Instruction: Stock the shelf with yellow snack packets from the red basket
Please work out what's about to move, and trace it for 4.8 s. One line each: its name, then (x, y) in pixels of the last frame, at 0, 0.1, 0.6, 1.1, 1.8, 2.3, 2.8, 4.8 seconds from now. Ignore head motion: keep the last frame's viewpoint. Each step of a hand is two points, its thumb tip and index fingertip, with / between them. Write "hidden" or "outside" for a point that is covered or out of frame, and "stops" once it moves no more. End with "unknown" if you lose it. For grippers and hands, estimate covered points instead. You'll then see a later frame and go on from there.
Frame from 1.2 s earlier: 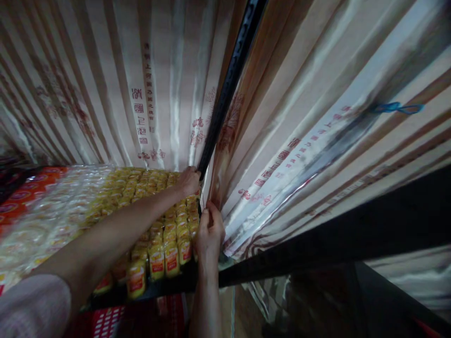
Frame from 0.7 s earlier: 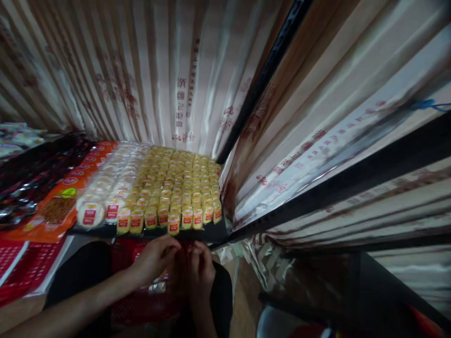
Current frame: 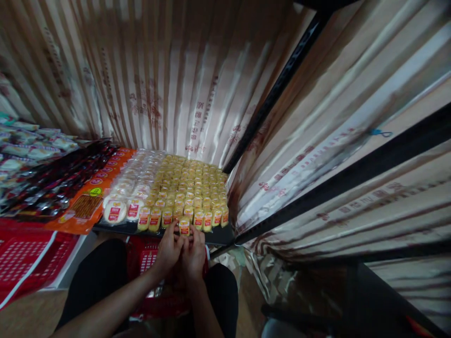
yellow snack packet with red label: (184, 226) (185, 227) (207, 203) (232, 173) (234, 179) hidden hidden hidden
left hand: (181, 234)/(179, 223) (183, 233)/(180, 223) (204, 206)/(196, 200) (226, 175)/(223, 170) (228, 183)/(228, 181) unknown
right hand: (189, 236)/(190, 227) (190, 236)/(190, 227) (222, 215)/(221, 207) (227, 197)/(228, 192) stops

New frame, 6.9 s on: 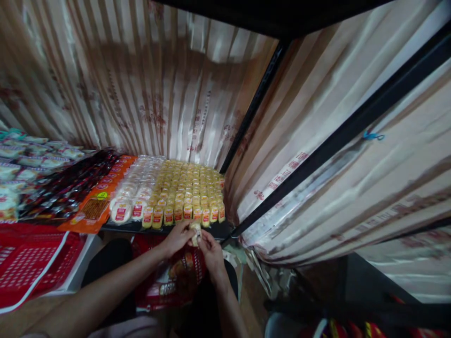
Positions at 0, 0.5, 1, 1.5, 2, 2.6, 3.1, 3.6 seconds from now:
yellow snack packet with red label: (195, 232) (204, 220) (207, 219) (212, 213) (222, 179) (227, 183) hidden hidden
left hand: (198, 231)/(199, 222) (207, 222)/(207, 213) (204, 222)/(209, 215) (210, 208)/(209, 200) (220, 179)/(225, 173) (226, 183)/(232, 180) (226, 186)/(228, 190) (228, 184)/(230, 185)
right hand: (197, 238)/(197, 230) (212, 225)/(212, 221) (219, 222)/(220, 219) (220, 216)/(220, 214) (220, 202)/(222, 196) stops

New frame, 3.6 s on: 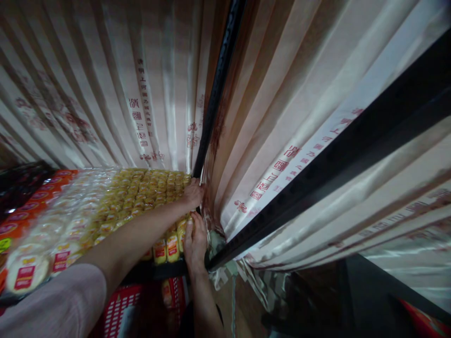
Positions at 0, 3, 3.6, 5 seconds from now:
yellow snack packet with red label: hidden hidden (153, 316) (192, 197)
right hand: (192, 223)/(191, 213) (152, 301)/(150, 289) (158, 290)/(160, 272) (190, 223)/(201, 212)

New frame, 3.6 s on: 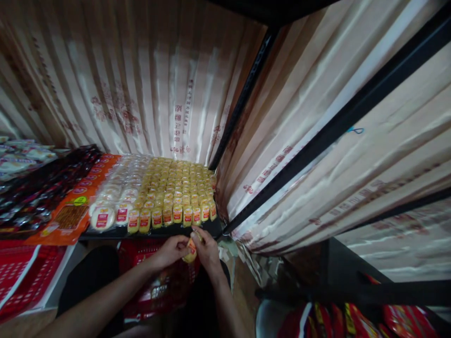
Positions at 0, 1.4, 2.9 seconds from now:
yellow snack packet with red label: (190, 251) (213, 182) hidden
yellow snack packet with red label: (199, 237) hidden (208, 201)
left hand: (194, 252)/(193, 248) (213, 180)/(212, 175) (215, 184)/(218, 186)
right hand: (193, 235)/(191, 228) (212, 199)/(217, 195) (207, 199)/(212, 194)

